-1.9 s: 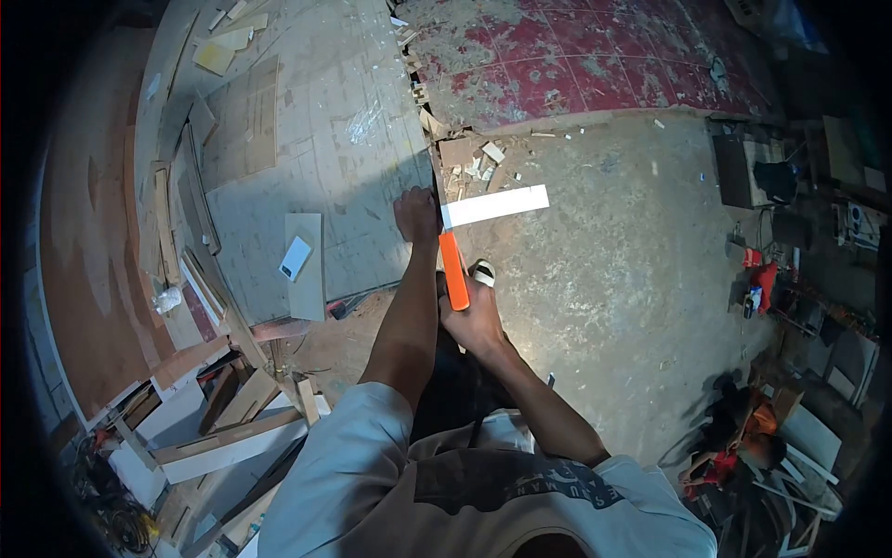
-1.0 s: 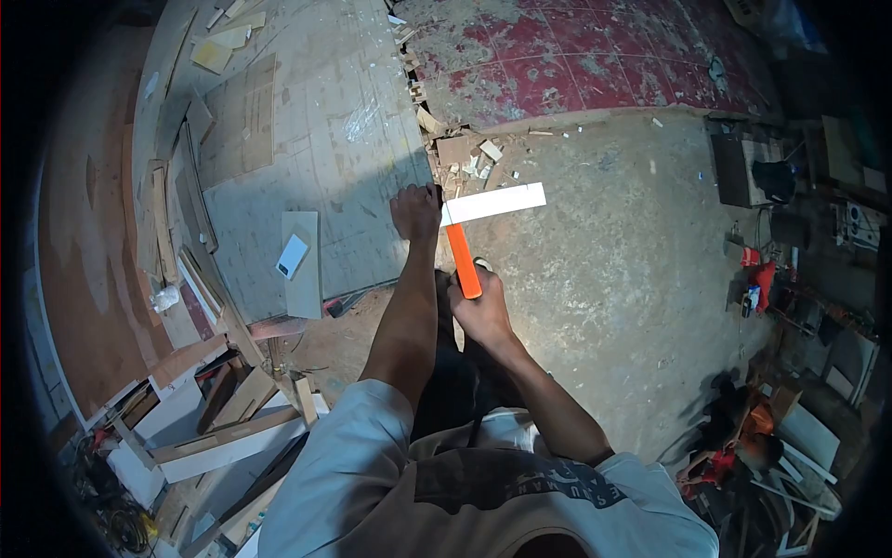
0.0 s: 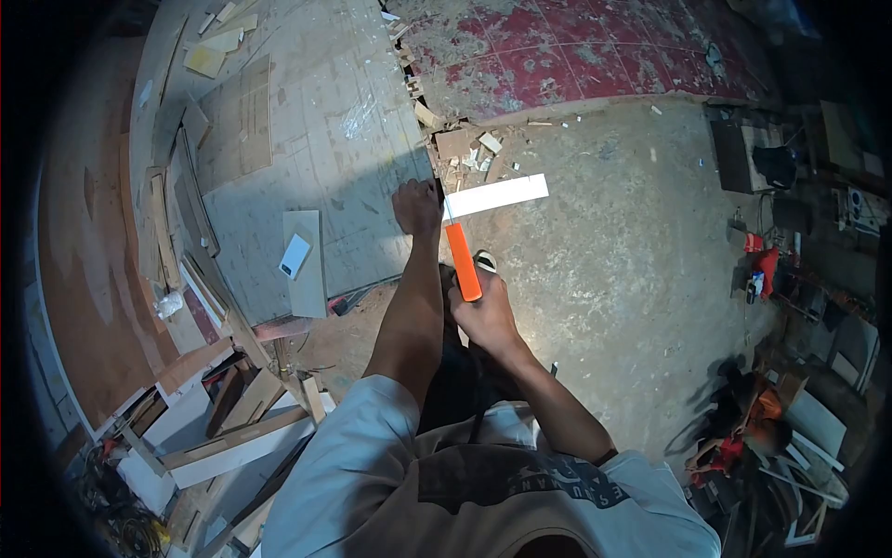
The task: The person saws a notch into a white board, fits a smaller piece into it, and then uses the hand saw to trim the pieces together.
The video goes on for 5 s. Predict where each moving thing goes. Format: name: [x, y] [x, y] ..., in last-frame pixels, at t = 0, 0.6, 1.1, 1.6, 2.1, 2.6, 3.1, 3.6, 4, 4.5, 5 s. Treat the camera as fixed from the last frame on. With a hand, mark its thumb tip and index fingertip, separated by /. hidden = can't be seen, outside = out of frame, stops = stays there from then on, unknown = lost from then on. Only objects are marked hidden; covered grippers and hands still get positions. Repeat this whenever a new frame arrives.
hand saw with orange handle: [456, 236] [456, 246] [491, 232] [493, 219] [462, 238] [456, 240] [453, 206] [457, 205] [461, 217] [455, 228] [484, 232]
right hand: [455, 289]/[457, 283] [453, 301]/[458, 293] [486, 296]/[493, 289] [485, 272]/[495, 276] [460, 290]/[467, 286] [455, 290]/[459, 283] [450, 254]/[453, 242] [455, 256]/[458, 248] [457, 268]/[460, 260] [458, 292]/[460, 285] [478, 290]/[488, 292]

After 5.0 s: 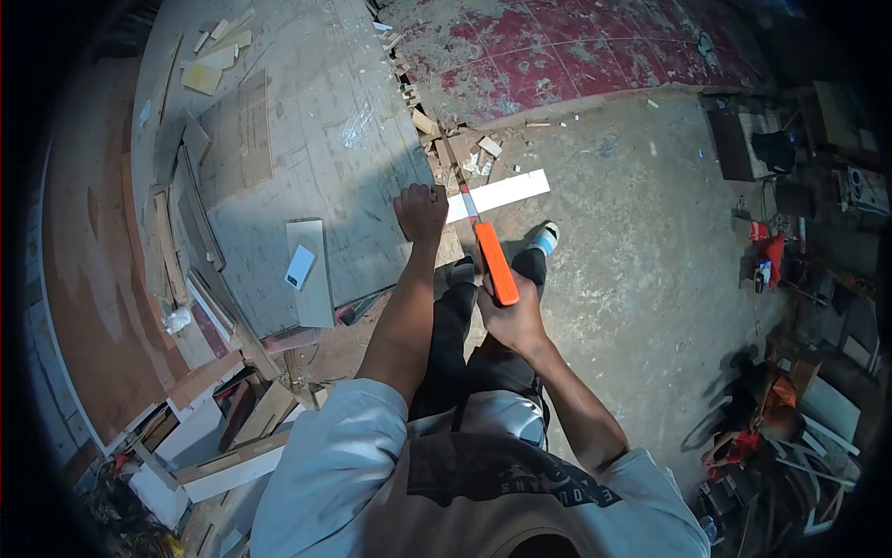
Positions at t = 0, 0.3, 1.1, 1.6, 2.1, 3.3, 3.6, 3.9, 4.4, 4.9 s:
hand saw with orange handle: [485, 232] [471, 218] [447, 215] [459, 240] [487, 231] [496, 240] [490, 242] [471, 240] [455, 233] [464, 247]
right hand: [483, 290]/[492, 292] [474, 273]/[480, 272] [451, 266]/[454, 263] [461, 293]/[465, 289] [481, 295]/[493, 285] [494, 305]/[509, 310] [489, 304]/[503, 310] [473, 300]/[480, 297] [459, 291]/[464, 284] [470, 312]/[473, 298]

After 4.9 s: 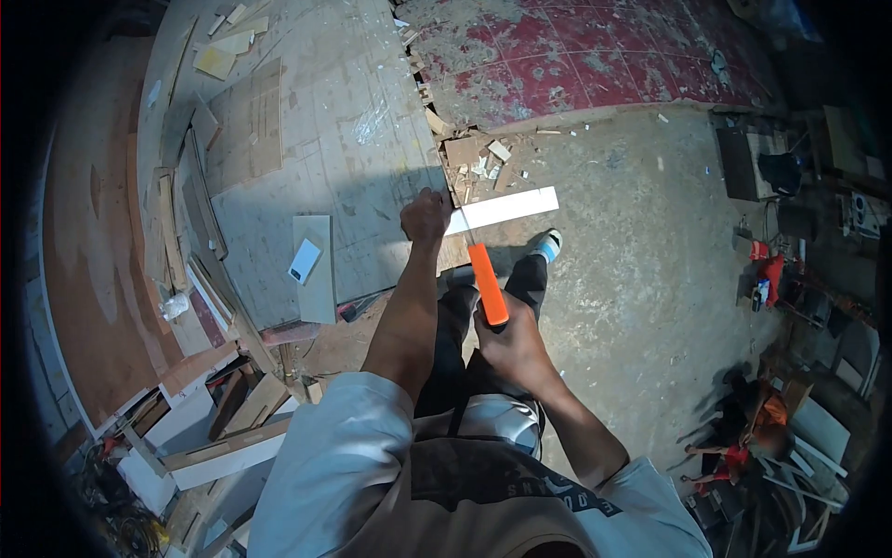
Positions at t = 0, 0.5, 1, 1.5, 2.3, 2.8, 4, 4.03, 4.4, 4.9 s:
hand saw with orange handle: [478, 254] [487, 272] [485, 260] [494, 250] [481, 208] [469, 210] [488, 260] [491, 260] [493, 289] [512, 260]
left hand: [442, 191]/[437, 202] [447, 198]/[442, 202] [459, 227]/[448, 204] [460, 224]/[447, 207] [462, 227]/[449, 206] [460, 226]/[448, 206] [461, 230]/[452, 207] [461, 230]/[452, 207] [457, 224]/[443, 203] [444, 212]/[443, 198]
right hand: [480, 319]/[483, 305] [488, 341]/[490, 325] [486, 321]/[489, 312] [495, 316]/[501, 315] [479, 257]/[489, 263] [473, 260]/[477, 254] [488, 326]/[490, 313] [491, 328]/[493, 316] [491, 351]/[495, 355] [501, 330]/[512, 339]

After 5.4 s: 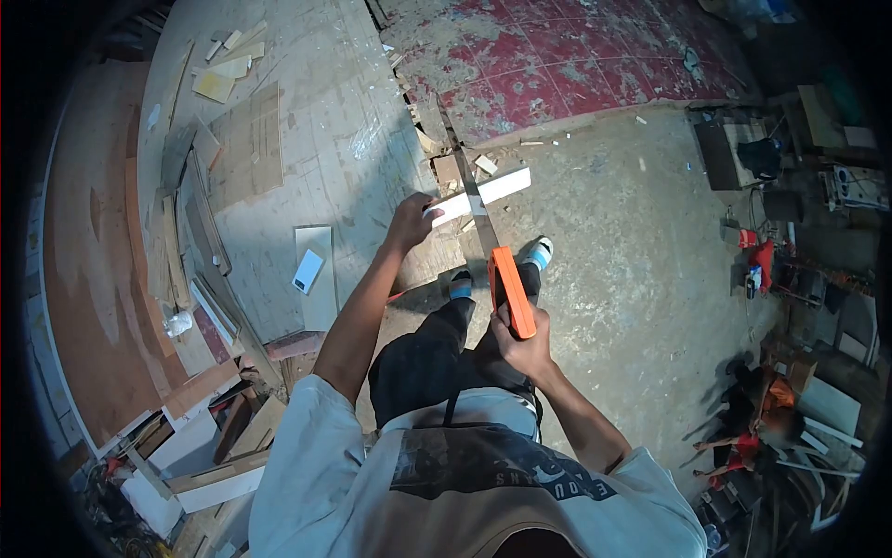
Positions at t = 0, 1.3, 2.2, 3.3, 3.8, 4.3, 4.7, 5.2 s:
hand saw with orange handle: [500, 252] [539, 193] [544, 190] [523, 210] [462, 234] [461, 236] [461, 228] [465, 236]
long white board: [481, 195] [472, 209] [464, 212] [479, 205] [483, 204] [482, 204] [482, 202] [484, 193]
left hand: [441, 213]/[433, 202] [416, 219]/[425, 208] [471, 416]/[483, 416] [424, 189]/[413, 166] [428, 186]/[413, 166] [432, 184]/[414, 167] [430, 185]/[414, 167] [439, 209]/[435, 204]
right hand: [495, 316]/[506, 324] [519, 201]/[528, 206] [522, 200]/[530, 194] [519, 269]/[526, 273] [463, 290]/[469, 284] [462, 293]/[468, 284] [465, 285]/[468, 282] [469, 295]/[472, 291]

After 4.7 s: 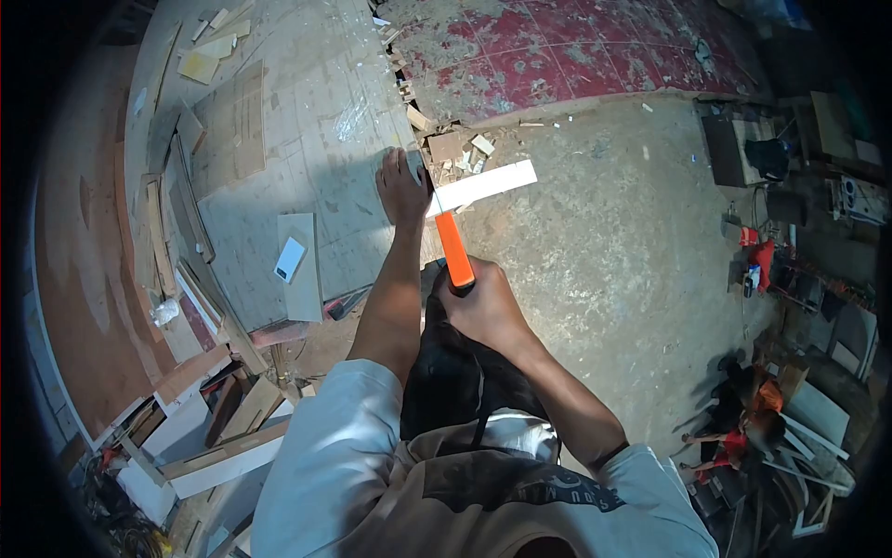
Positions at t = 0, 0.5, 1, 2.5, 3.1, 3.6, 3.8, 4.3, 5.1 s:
hand saw with orange handle: [446, 223] [452, 234] [460, 234] [456, 257] [452, 252] [459, 261] [469, 278] [476, 315] [534, 355]
left hand: [419, 169]/[401, 150] [428, 195]/[423, 190] [440, 220]/[431, 199] [427, 220]/[424, 195] [422, 182]/[420, 190] stops
right hand: [448, 287]/[452, 282] [451, 298]/[455, 293] [462, 305]/[466, 295] [460, 320]/[462, 303] [457, 325]/[459, 297] [467, 335]/[465, 315] [483, 371]/[478, 332] [488, 408]/[485, 388] [533, 426]/[539, 429]

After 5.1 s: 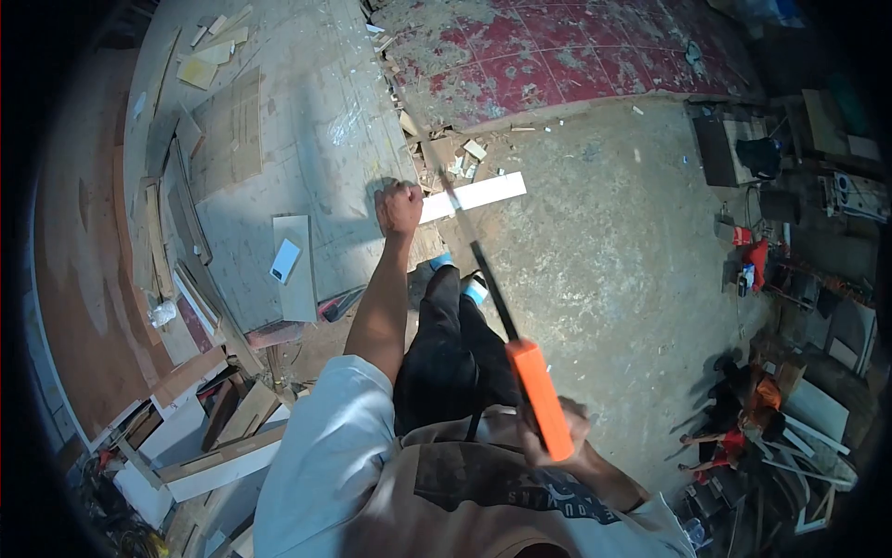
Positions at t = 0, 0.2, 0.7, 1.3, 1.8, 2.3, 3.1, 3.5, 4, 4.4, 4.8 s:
hand saw with orange handle: [519, 343] [559, 257] [523, 214] [358, 164] [322, 160] [308, 186] stops
long white board: [467, 197] [465, 196] [389, 187] [248, 226] [259, 237] [297, 217] [337, 244] [272, 296] [261, 325] [240, 336] [217, 305]
small white phone-like piece: [284, 259] [284, 259] [284, 259] [284, 259] [284, 259] [284, 259] [216, 244] [340, 272] [363, 287] [348, 285] [331, 267]
left hand: [411, 186]/[409, 194] [423, 194]/[414, 192] [398, 204]/[391, 204] [250, 224]/[275, 207] [285, 234]/[292, 224] [335, 254]/[313, 236] [232, 249]/[230, 253] [369, 292]/[328, 239] [378, 304]/[346, 248] [369, 305]/[330, 247] [355, 289]/[312, 230]
right hand: [520, 416]/[526, 418] [544, 340]/[557, 357] [511, 287]/[521, 298] [409, 245]/[399, 225] [381, 248]/[374, 227] [368, 219]/[367, 195] [411, 208]/[413, 190] [406, 234]/[399, 204] [409, 276]/[408, 234] [400, 256]/[380, 210] [380, 262]/[359, 203]

